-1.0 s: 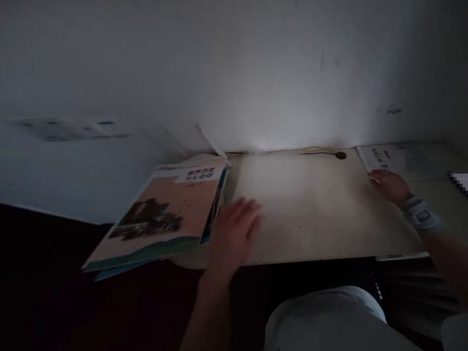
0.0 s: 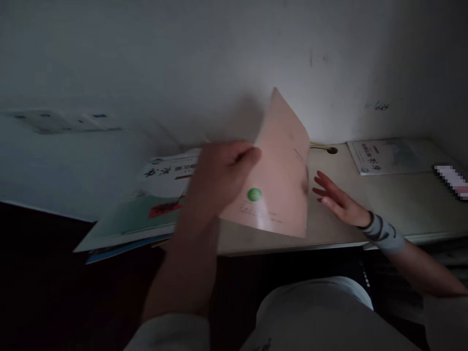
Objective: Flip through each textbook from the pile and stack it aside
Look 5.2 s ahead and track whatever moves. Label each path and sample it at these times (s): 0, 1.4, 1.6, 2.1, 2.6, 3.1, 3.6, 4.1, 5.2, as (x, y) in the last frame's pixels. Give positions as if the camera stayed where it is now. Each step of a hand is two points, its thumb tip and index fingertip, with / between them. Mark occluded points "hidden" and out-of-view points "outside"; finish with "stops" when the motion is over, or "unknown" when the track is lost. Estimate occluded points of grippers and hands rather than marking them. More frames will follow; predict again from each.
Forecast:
pink history textbook: (274, 174) (321, 200) (322, 201) (326, 200) (299, 203) (294, 206) (291, 208) (292, 205) (287, 208)
left hand: (266, 153)/(263, 170) (315, 196)/(317, 196) (315, 196)/(318, 196) (310, 194)/(310, 196) unknown
right hand: (322, 200)/(317, 171) (330, 183)/(333, 173) (329, 185)/(332, 172) (346, 185)/(348, 191) (351, 190)/(349, 191) (343, 196)/(336, 192) (344, 204)/(344, 193) (346, 204)/(343, 194) (344, 204)/(343, 196)

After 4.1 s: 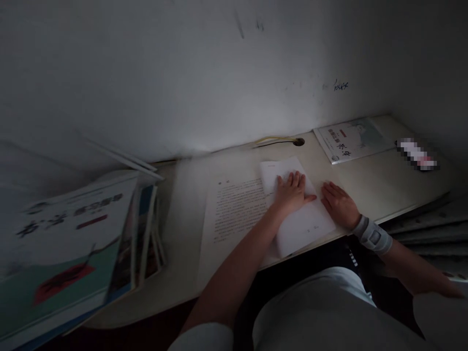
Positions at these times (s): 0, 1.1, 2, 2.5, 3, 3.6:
left hand: (315, 195)/(303, 176) (304, 198)/(297, 179) (307, 197)/(300, 178) (311, 189)/(301, 174) (311, 194)/(306, 179) (316, 198)/(304, 175)
right hand: (323, 199)/(319, 190) (321, 200)/(319, 192) (331, 187)/(326, 188) (331, 188)/(326, 189) (320, 193)/(320, 178) (319, 189)/(319, 175)

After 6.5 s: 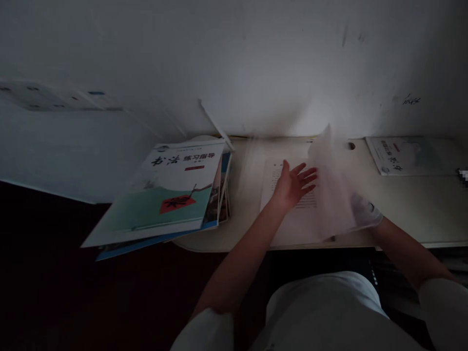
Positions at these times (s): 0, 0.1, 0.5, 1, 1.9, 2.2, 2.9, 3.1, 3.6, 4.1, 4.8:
pink history textbook: (318, 198) (317, 197) (323, 194) (329, 196) (334, 201) (346, 206) (359, 197) (358, 196) (365, 199) (326, 213) (323, 209)
clear plastic book cover: hidden hidden (318, 189) (327, 191) (331, 193) (342, 197) (317, 205) (320, 205) (337, 223) (329, 247) (325, 238)
left hand: (285, 160)/(308, 163) (293, 156)/(310, 159) (307, 158)/(328, 158) (330, 167)/(321, 149) (310, 170)/(308, 158) (320, 166)/(323, 150) (303, 172)/(300, 166) (306, 164)/(303, 160) (291, 208)/(282, 216) (265, 232)/(264, 230) (289, 184)/(286, 181)

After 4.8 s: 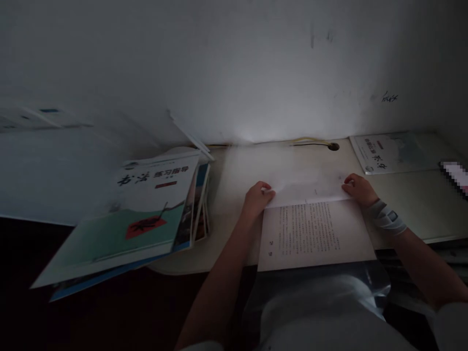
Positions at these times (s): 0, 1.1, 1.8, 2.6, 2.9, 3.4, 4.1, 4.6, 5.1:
pink history textbook: (311, 214) (311, 197) (320, 196) (320, 218) (324, 218) (322, 219) (323, 207) (324, 213) (327, 210)
clear plastic book cover: (314, 244) (315, 220) (322, 214) (322, 238) (325, 236) (324, 234) (321, 215) (323, 218) (325, 217)
left hand: (273, 192)/(270, 189) (263, 178)/(250, 178) (279, 175)/(271, 186) unknown
right hand: (344, 185)/(345, 183) (347, 170)/(344, 165) (360, 174)/(360, 172) (399, 196)/(374, 183) (358, 198)/(347, 200) (342, 223)/(333, 218) (344, 217)/(330, 207) (330, 194)/(327, 176) (342, 230)/(330, 209)

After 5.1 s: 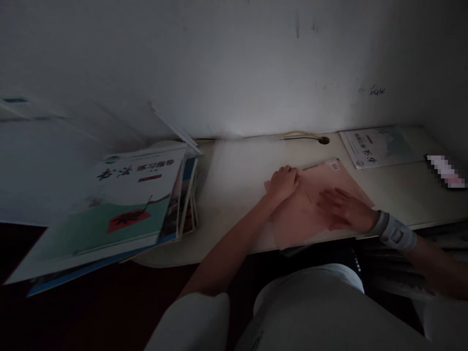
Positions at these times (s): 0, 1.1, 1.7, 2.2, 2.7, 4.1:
pink history textbook: (316, 203) (358, 166) (332, 205) (340, 202) (336, 201) (333, 200)
clear plastic book cover: (314, 210) (358, 172) (334, 211) (341, 206) (286, 206) (282, 204)
left hand: (299, 176)/(296, 173) (296, 139)/(313, 148) (309, 179)/(308, 168) (340, 206)/(329, 187) (252, 185)/(239, 169) (300, 217)/(294, 202)

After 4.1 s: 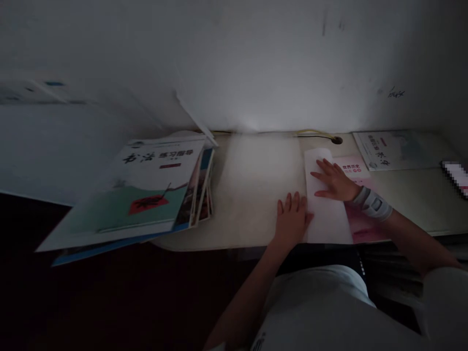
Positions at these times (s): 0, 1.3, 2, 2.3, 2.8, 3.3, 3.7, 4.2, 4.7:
pink history textbook: (344, 200) (329, 203) (327, 201) stops
clear plastic book cover: (292, 200) (279, 205) (274, 203) (273, 203) (272, 203) (278, 201) stops
left hand: (310, 214)/(305, 199) (296, 215)/(288, 197) (280, 222)/(290, 203) (275, 240)/(289, 214) (274, 239)/(286, 217) (294, 227)/(292, 208) (281, 220)/(269, 200) (226, 212)/(226, 203) (334, 208)/(332, 203)
right hand: (314, 195)/(310, 174) (289, 201)/(286, 182) (297, 255)/(288, 229) (294, 252)/(288, 223) (293, 249)/(284, 235) (300, 250)/(287, 234) (301, 186)/(301, 166) (300, 185)/(300, 170) (318, 162)/(316, 158)

